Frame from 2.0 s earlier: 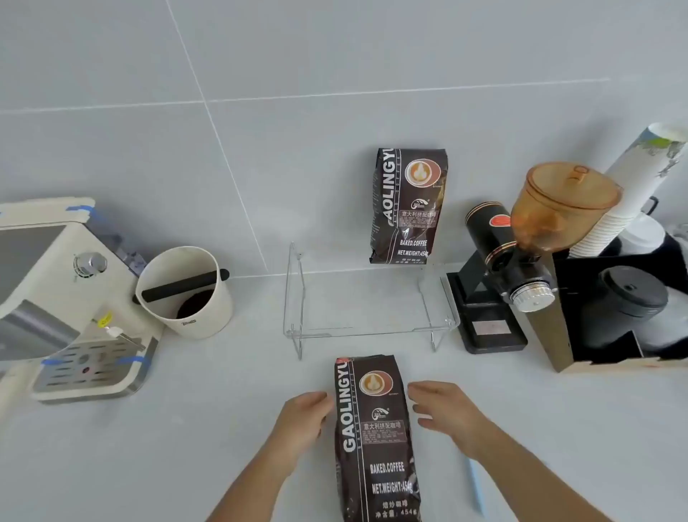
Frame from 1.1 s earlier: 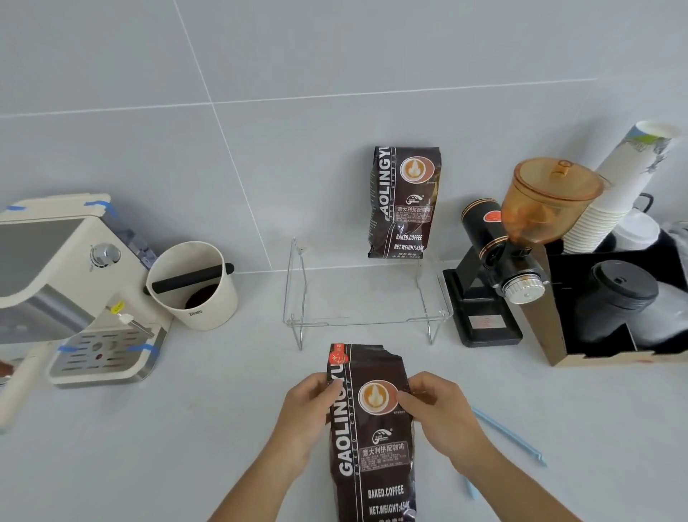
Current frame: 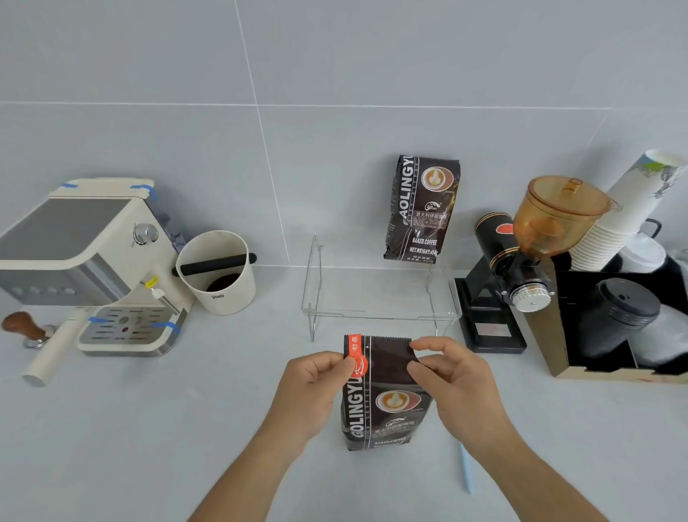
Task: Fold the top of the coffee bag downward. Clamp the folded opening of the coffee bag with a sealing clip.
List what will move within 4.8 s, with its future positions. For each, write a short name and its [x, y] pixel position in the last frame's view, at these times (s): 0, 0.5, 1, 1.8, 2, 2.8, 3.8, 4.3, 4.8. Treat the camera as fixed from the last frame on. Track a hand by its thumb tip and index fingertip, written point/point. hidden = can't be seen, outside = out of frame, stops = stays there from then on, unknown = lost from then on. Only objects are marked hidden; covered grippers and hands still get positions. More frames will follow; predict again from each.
dark brown coffee bag: [383, 396] [385, 400] [383, 417] [383, 415] [383, 416] [381, 414] [385, 415] [383, 413] [382, 401]
light blue sealing clip: [464, 461] [464, 461] [464, 461] [464, 461] [464, 461] [464, 461] [463, 429] [444, 361] [384, 378]
left hand: [353, 358]/[363, 375] [351, 362]/[355, 364] [360, 385]/[363, 370] [364, 398]/[373, 372] [362, 392]/[372, 373] [348, 390]/[360, 388] [346, 394]/[357, 382] [344, 385]/[351, 377] [349, 369]/[357, 356]
right hand: [410, 366]/[408, 349] [405, 369]/[403, 353] [399, 378]/[395, 383] [397, 372]/[386, 369] [392, 384]/[382, 378] [425, 386]/[415, 373] [512, 434]/[505, 435] [478, 359]/[468, 352] [416, 347]/[402, 340]

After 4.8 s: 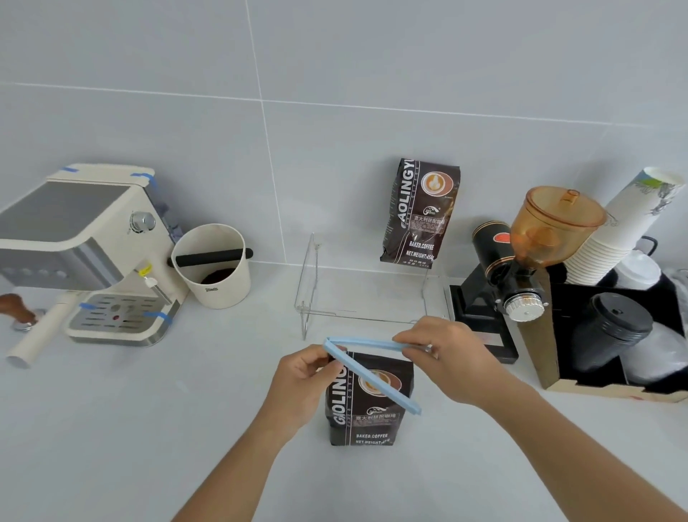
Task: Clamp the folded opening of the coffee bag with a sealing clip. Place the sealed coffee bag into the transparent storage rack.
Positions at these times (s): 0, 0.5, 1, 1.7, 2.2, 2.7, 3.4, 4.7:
dark brown coffee bag: [369, 401] [364, 401] [365, 398] [368, 400] [369, 411] [371, 415] [368, 408] [360, 342]
light blue sealing clip: [372, 378] [360, 378] [361, 373] [372, 364] [376, 372] [382, 376] [373, 365] [362, 287]
left hand: [338, 368]/[347, 355] [333, 372]/[338, 339] [330, 366]/[338, 343] [351, 360]/[352, 338] [352, 366]/[353, 348] [374, 376]/[372, 373] [366, 368]/[366, 356] [333, 354]/[333, 328]
right hand: [406, 348]/[393, 341] [386, 339]/[371, 333] [394, 402]/[383, 331] [402, 371]/[395, 340] [404, 378]/[397, 354] [406, 382]/[407, 373] [405, 368]/[404, 365] [384, 357]/[385, 325]

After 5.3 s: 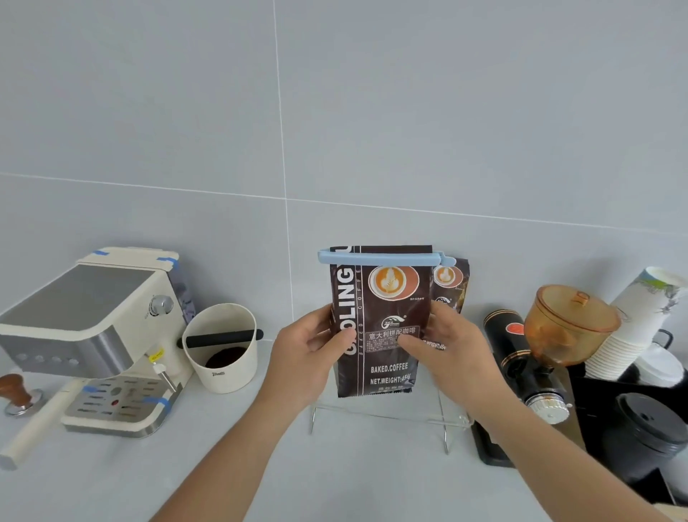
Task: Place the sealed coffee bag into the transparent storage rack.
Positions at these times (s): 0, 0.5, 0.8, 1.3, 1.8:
dark brown coffee bag: [380, 321] [366, 300] stops
light blue sealing clip: [385, 258] [372, 254] [369, 259] [368, 261] [369, 253]
left hand: [350, 332]/[354, 307] [343, 300]/[351, 282] [343, 300]/[352, 282] [344, 307]/[348, 287] [345, 317]/[345, 294]
right hand: [401, 339]/[405, 312] [386, 317]/[384, 295] [379, 313]/[379, 291] [378, 315]/[379, 291] [378, 320]/[384, 293]

